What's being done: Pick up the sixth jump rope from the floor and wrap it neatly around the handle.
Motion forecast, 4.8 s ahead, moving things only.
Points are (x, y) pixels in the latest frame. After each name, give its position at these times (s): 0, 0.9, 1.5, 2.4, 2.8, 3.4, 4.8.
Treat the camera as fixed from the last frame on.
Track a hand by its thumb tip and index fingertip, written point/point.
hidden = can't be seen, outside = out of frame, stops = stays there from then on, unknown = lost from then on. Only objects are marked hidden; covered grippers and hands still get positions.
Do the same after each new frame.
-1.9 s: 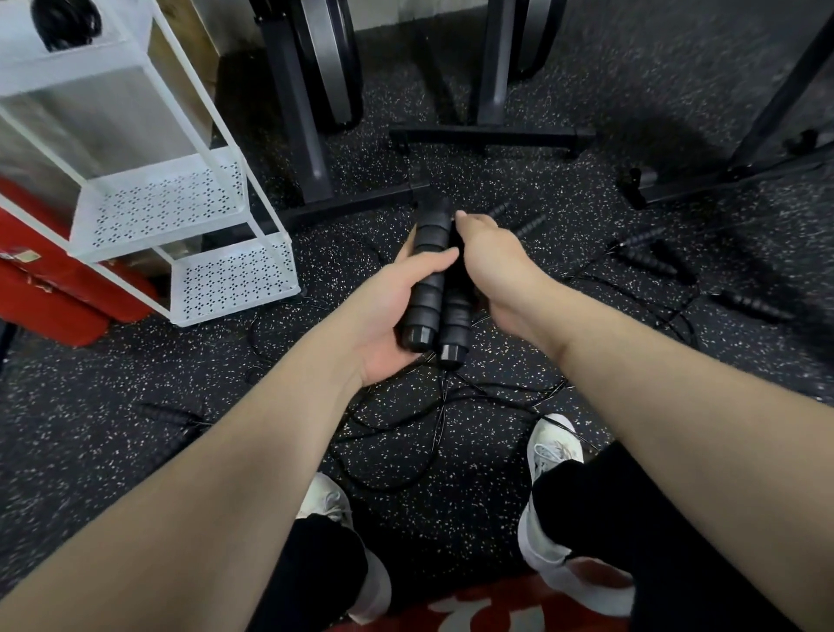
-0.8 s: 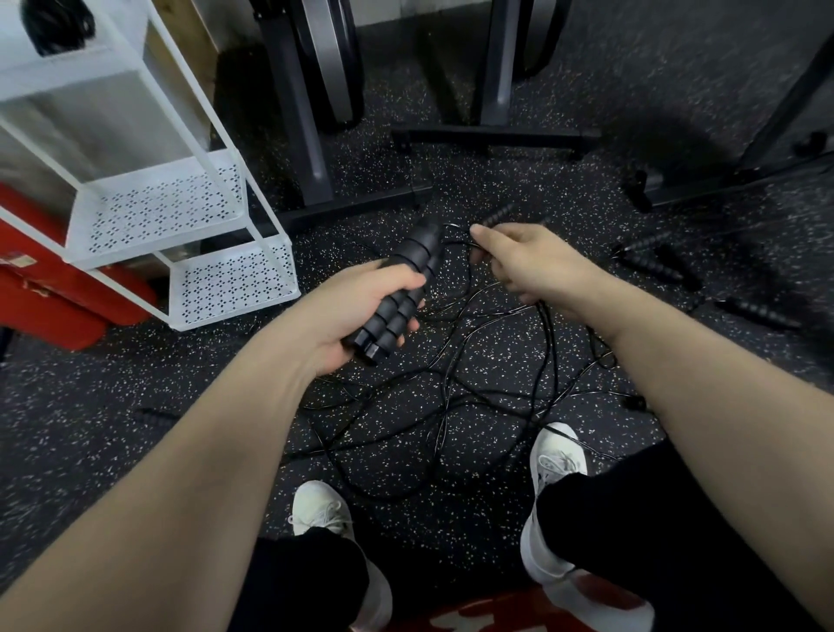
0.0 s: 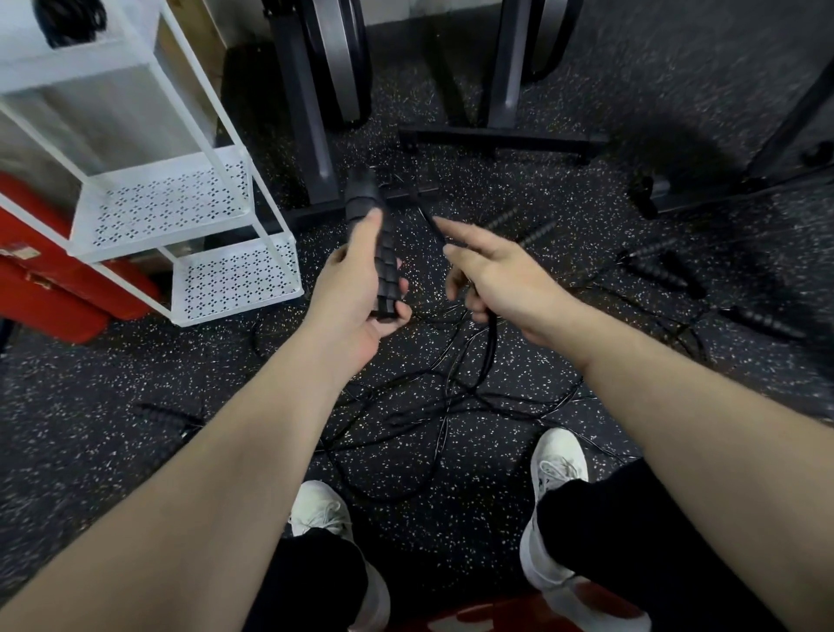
black jump rope with foam handles: (377, 248) (354, 257) (345, 250) (341, 221) (419, 272) (488, 375) (406, 273)
left hand: (379, 215)/(392, 251) (391, 275)/(394, 272) (375, 266)/(378, 273) (357, 246)/(377, 255) (413, 304)/(448, 296) (466, 419)/(479, 379) (411, 295)/(413, 277)
right hand: (448, 248)/(431, 219) (404, 301)/(377, 280) (429, 305)/(419, 323) (478, 296)/(461, 308) (468, 310)/(490, 323) (459, 332)/(477, 332) (428, 287)/(422, 293)

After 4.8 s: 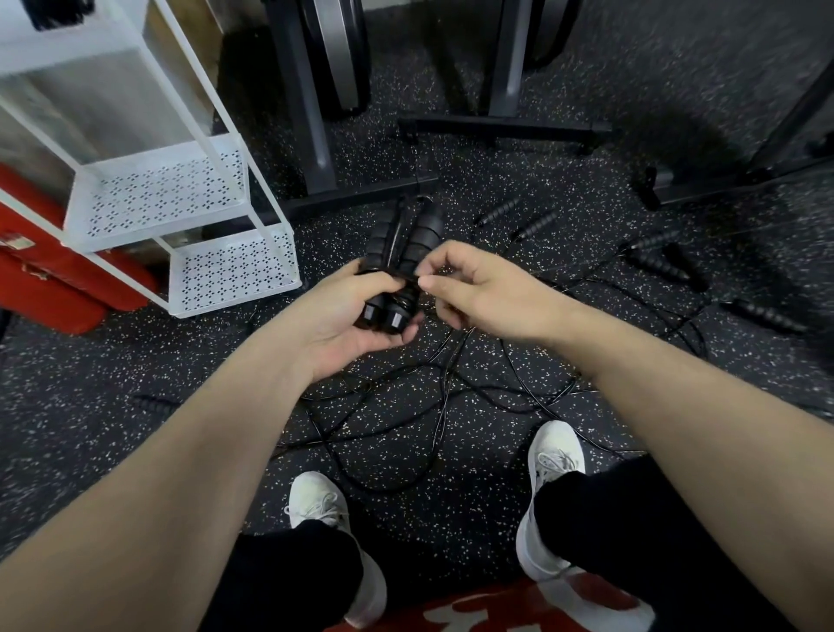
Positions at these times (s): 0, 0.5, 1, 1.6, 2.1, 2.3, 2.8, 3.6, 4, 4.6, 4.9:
black jump rope with foam handles: (400, 265) (382, 221) (380, 197) (462, 278) (478, 369) (462, 367) (404, 311) (422, 233) (436, 250) (425, 288) (427, 288)
left hand: (406, 287)/(408, 269) (382, 251)/(395, 248) (365, 236)/(383, 226) (409, 305)/(438, 299) (434, 379)/(462, 323) (432, 374)/(436, 318) (415, 315)/(409, 272) (395, 260)/(412, 249) (394, 261)/(420, 272) (457, 335)/(437, 296) (441, 336)/(444, 303)
right hand: (422, 280)/(416, 286) (451, 271)/(446, 301) (465, 275)/(463, 306) (455, 309)/(465, 309) (450, 320)/(464, 316) (437, 314)/(455, 314) (421, 285)/(397, 280) (430, 245)/(428, 261) (430, 264)/(441, 279) (412, 301)/(426, 309) (412, 286)/(455, 276)

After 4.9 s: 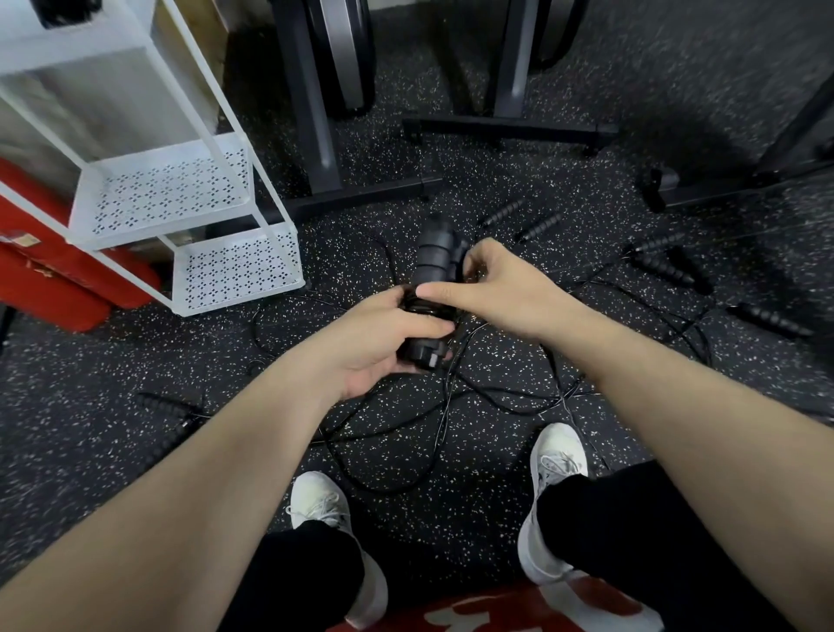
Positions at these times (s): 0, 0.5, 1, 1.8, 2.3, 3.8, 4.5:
black jump rope with foam handles: (433, 289) (426, 269) (421, 267) (413, 265) (424, 271) (399, 258) (449, 397)
left hand: (447, 337)/(449, 304) (416, 318)/(442, 260) (423, 240)/(441, 252) (396, 250)/(419, 255) (415, 232)/(476, 276) (391, 231)/(435, 265) (476, 386)/(455, 365)
right hand: (419, 288)/(461, 277) (447, 270)/(451, 289) (428, 270)/(447, 287) (424, 257)/(439, 245) (429, 265)/(446, 279) (451, 290)/(478, 325) (435, 350)/(454, 342)

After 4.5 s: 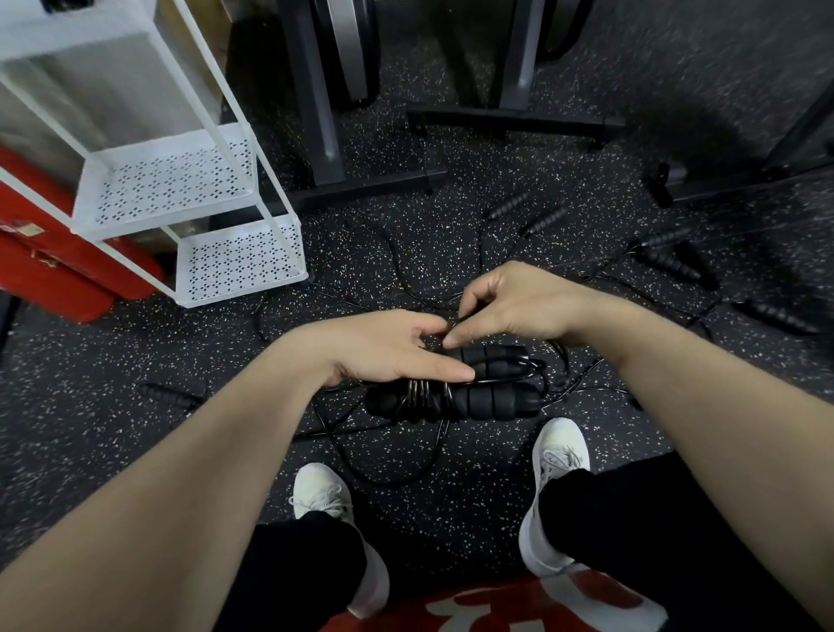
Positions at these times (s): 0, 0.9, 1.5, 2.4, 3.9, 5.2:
black jump rope with foam handles: (453, 388) (418, 319) (421, 275) (427, 275) (406, 272) (408, 294)
left hand: (481, 377)/(459, 357) (418, 279)/(405, 278) (410, 256)/(420, 260) (419, 226)/(457, 261) (454, 275)/(427, 239) (429, 254)/(444, 267)
right hand: (440, 342)/(459, 334) (426, 278)/(439, 268) (435, 249)/(430, 273) (446, 266)/(443, 262) (447, 248)/(473, 287) (471, 277)/(506, 288)

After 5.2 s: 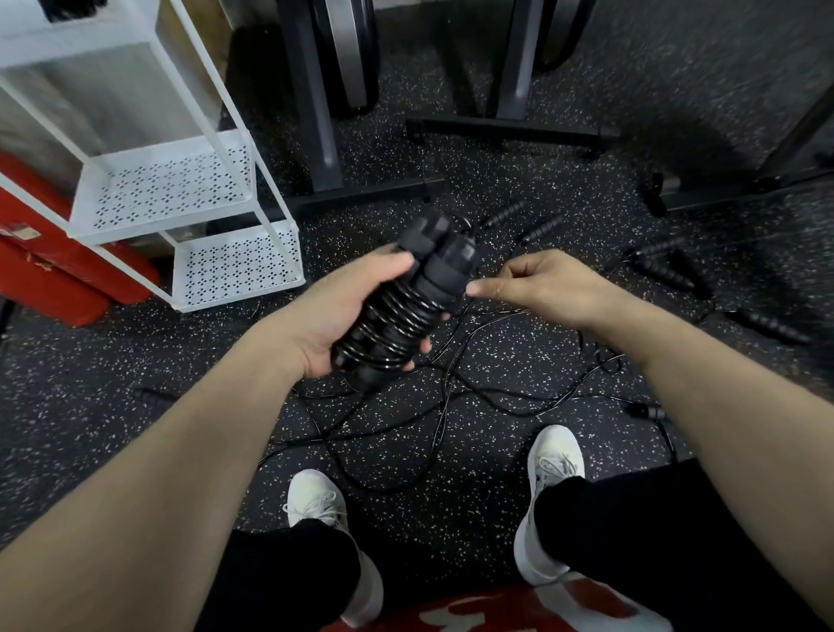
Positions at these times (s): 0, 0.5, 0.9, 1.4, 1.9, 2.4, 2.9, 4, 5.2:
black jump rope with foam handles: (404, 302) (434, 370) (418, 364) (385, 346) (383, 310) (375, 283) (404, 317) (391, 367) (418, 319)
left hand: (425, 264)/(439, 277) (471, 369)/(457, 284) (456, 352)/(446, 351) (427, 309)/(402, 328) (424, 298)/(401, 288) (380, 227)/(414, 256) (429, 274)/(449, 307) (438, 330)/(406, 321) (441, 245)/(451, 282)
right hand: (466, 286)/(501, 297) (446, 318)/(457, 310) (419, 315)/(429, 316) (414, 290)/(438, 331) (444, 277)/(459, 317) (477, 270)/(481, 305) (474, 298)/(506, 317) (412, 316)/(430, 326) (440, 247)/(462, 260)

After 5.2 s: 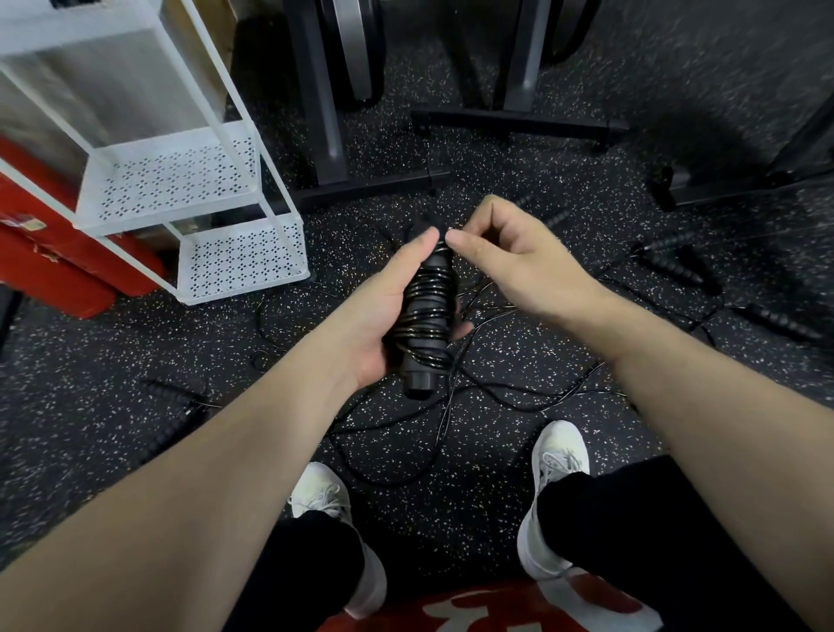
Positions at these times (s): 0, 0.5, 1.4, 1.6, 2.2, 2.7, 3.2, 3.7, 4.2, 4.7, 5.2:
black jump rope with foam handles: (425, 310) (409, 278) (419, 293) (418, 297) (416, 312) (421, 306) (418, 319) (422, 315) (436, 310) (443, 329) (462, 332)
left hand: (448, 234)/(458, 273) (451, 272)/(402, 223) (461, 298)/(431, 240) (455, 301)/(431, 247) (465, 316)/(442, 266) (470, 304)/(438, 261) (419, 247)/(429, 272) (416, 248)/(440, 236) (432, 248)/(457, 235) (443, 247)/(447, 256) (446, 244)/(464, 247)
right hand: (448, 237)/(469, 250) (464, 237)/(468, 252) (463, 246)/(444, 230) (462, 253)/(440, 238) (458, 281)/(453, 264) (464, 279)/(455, 265) (456, 272)/(451, 188) (450, 262)/(442, 216) (464, 255)/(454, 218) (474, 245)/(472, 221) (467, 235)/(453, 213)

